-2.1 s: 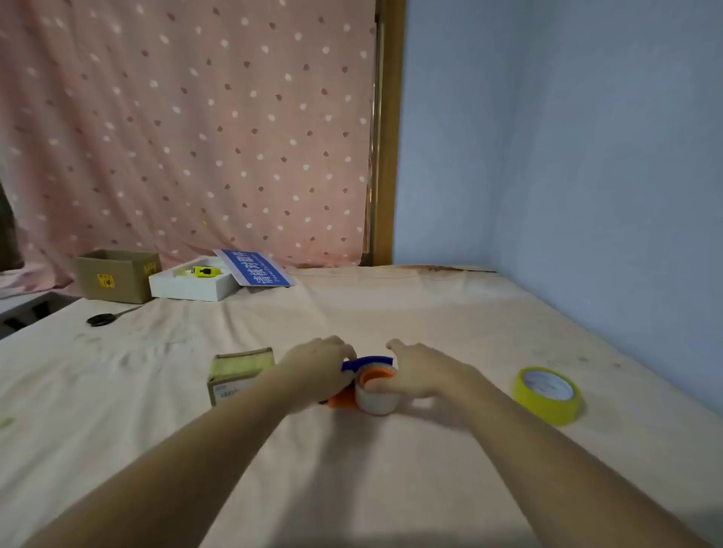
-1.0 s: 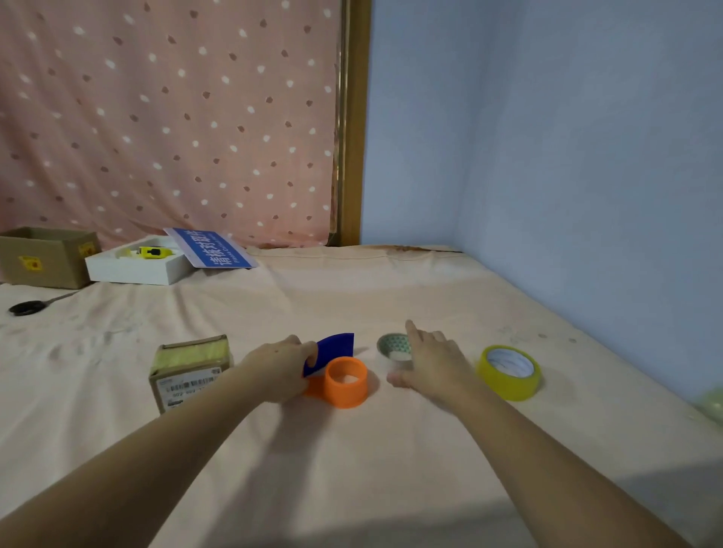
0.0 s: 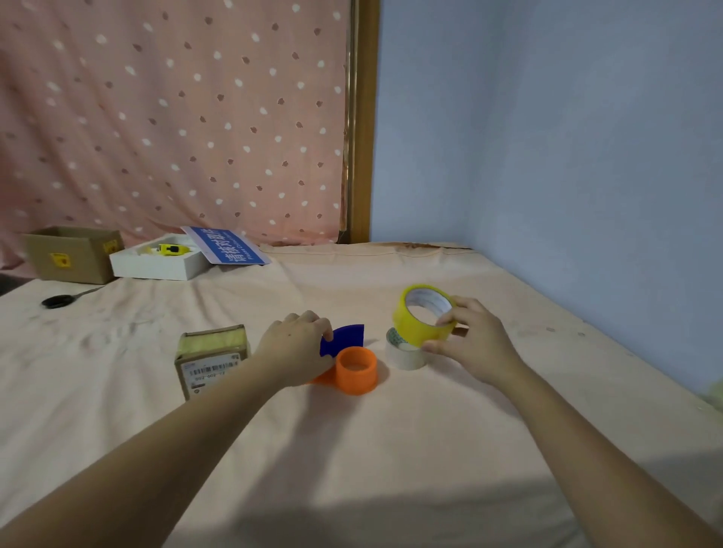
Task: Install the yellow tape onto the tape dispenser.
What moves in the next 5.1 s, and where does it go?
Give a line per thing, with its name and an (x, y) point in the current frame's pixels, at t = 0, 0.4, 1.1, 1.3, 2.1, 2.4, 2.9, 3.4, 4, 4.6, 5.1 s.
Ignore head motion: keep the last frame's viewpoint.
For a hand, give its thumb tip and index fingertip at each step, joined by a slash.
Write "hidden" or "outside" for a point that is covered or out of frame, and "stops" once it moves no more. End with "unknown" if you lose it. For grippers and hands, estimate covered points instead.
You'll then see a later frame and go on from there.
yellow tape roll: (425, 315) (352, 347) (352, 365) (352, 365) (357, 368) (345, 372) (356, 374) stops
blue and orange tape dispenser: (345, 356) (328, 364) (327, 354) (326, 354) (329, 357) (322, 357) stops
left hand: (331, 354)/(330, 334) (309, 361)/(311, 343) (316, 375)/(301, 369) (341, 385)/(322, 380) (301, 375)/(305, 378) (304, 375)/(304, 378) (308, 377)/(302, 372) (297, 366)/(290, 358) (313, 368)/(294, 369) (302, 365)/(293, 365) (301, 370)/(295, 370)
right hand: (423, 351)/(435, 332) (356, 378)/(361, 356) (350, 397)/(356, 344) (351, 396)/(358, 345) (369, 397)/(374, 337) (322, 383)/(322, 351) (310, 375)/(319, 373) (316, 362)/(329, 367) (318, 358)/(326, 364) (311, 370)/(320, 365) (314, 362)/(330, 363)

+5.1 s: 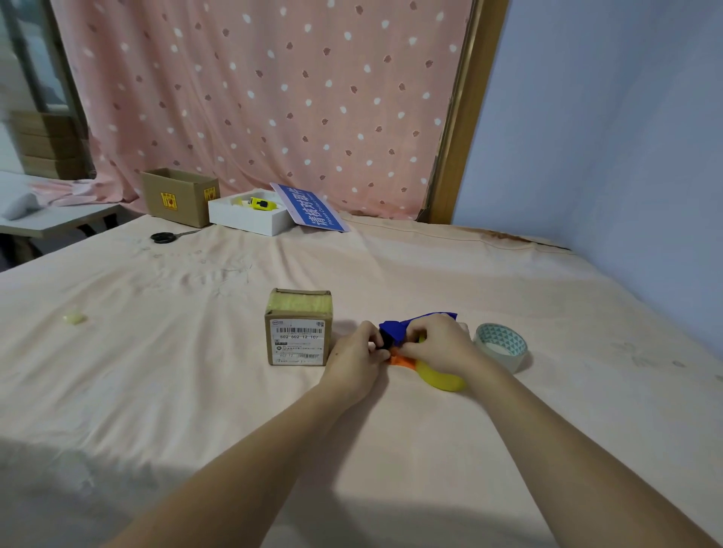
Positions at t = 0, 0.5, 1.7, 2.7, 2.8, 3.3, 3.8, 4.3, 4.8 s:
yellow tape roll: (442, 371) (441, 369) (444, 359) (451, 371) (450, 372) (464, 383) (469, 383) stops
blue and orange tape dispenser: (401, 339) (401, 341) (415, 342) (423, 352) (422, 354) (432, 361) (440, 358) stops
left hand: (382, 350)/(376, 348) (394, 353)/(375, 345) (384, 340)/(378, 339) (377, 341)/(375, 346) (377, 342)/(375, 348) (370, 344)/(372, 349) (378, 343)/(386, 348) (391, 331)/(396, 345) (382, 343)/(388, 346)
right hand: (397, 345)/(414, 349) (399, 346)/(411, 349) (432, 381)/(436, 308) (452, 402)/(437, 327) (439, 416)/(434, 321) (468, 424)/(450, 337) (455, 398)/(459, 336) (457, 400)/(459, 336) (463, 399)/(459, 336)

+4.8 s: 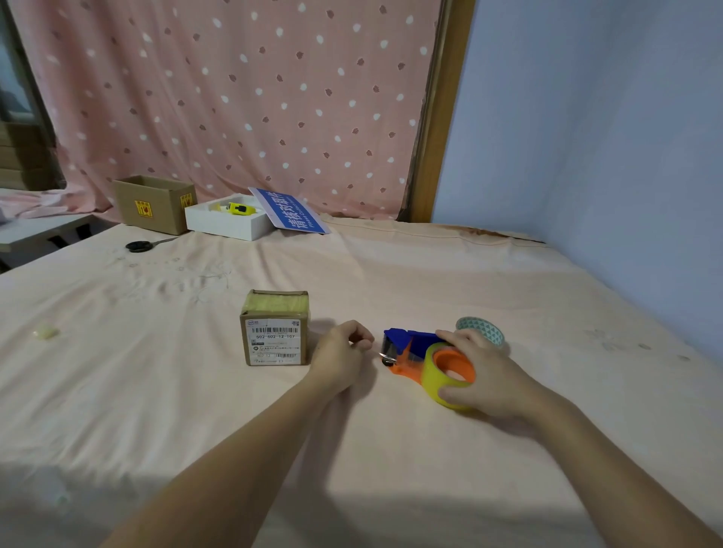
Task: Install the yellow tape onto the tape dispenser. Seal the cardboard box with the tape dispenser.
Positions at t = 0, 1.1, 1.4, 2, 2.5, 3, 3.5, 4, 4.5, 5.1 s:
yellow tape roll: (450, 376) (458, 375) (474, 362) (416, 288) (320, 258) (314, 273) (320, 281) (323, 286) (329, 292) (335, 291)
blue and orange tape dispenser: (419, 354) (428, 357) (444, 349) (385, 264) (285, 245) (282, 265) (289, 272) (296, 274) (302, 278) (306, 276)
left hand: (363, 341)/(369, 344) (367, 341)/(368, 349) (370, 352)/(383, 350) (308, 280)/(309, 281) (222, 265)/(220, 259) (226, 299)/(222, 293) (241, 318)/(242, 317) (269, 261)/(281, 274) (266, 271)/(283, 285) (252, 276)/(282, 288)
right hand: (442, 390)/(436, 330) (450, 399)/(446, 325) (464, 390)/(463, 323) (413, 309)/(402, 245) (333, 284)/(298, 223) (331, 298)/(289, 244) (331, 308)/(295, 254) (333, 316)/(297, 254) (343, 285)/(312, 245) (330, 274)/(316, 244)

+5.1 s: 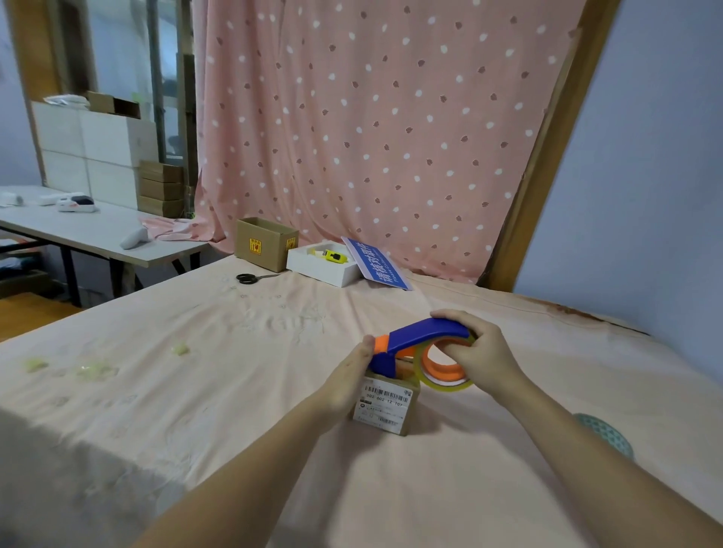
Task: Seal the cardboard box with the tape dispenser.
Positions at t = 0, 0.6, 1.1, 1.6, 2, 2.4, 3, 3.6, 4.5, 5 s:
yellow tape roll: (445, 362) (503, 385) (527, 385) (505, 396) (507, 383) (519, 399) (487, 403) (550, 409) (546, 431) (546, 431)
blue and orange tape dispenser: (417, 341) (473, 359) (497, 360) (475, 374) (477, 364) (486, 376) (461, 389) (525, 375) (519, 402) (519, 402)
small cardboard box with white label: (385, 399) (389, 393) (390, 392) (392, 393) (391, 392) (392, 393) (390, 386) (389, 377) (410, 391) (399, 385)
left hand: (370, 333)/(390, 348) (366, 358)/(385, 355) (382, 368)/(388, 355) (376, 367)/(390, 353) (373, 362)/(388, 348) (374, 365)/(393, 350) (369, 350)/(383, 335) (355, 353)/(377, 358) (360, 340)/(390, 365) (379, 347)/(377, 342)
right hand: (441, 343)/(432, 311) (504, 372)/(493, 335) (523, 375)/(510, 337) (487, 383)/(482, 350) (479, 365)/(480, 339) (498, 378)/(494, 354) (457, 390)/(456, 369) (565, 370)/(558, 383) (420, 422)/(428, 366) (375, 421)/(417, 362)

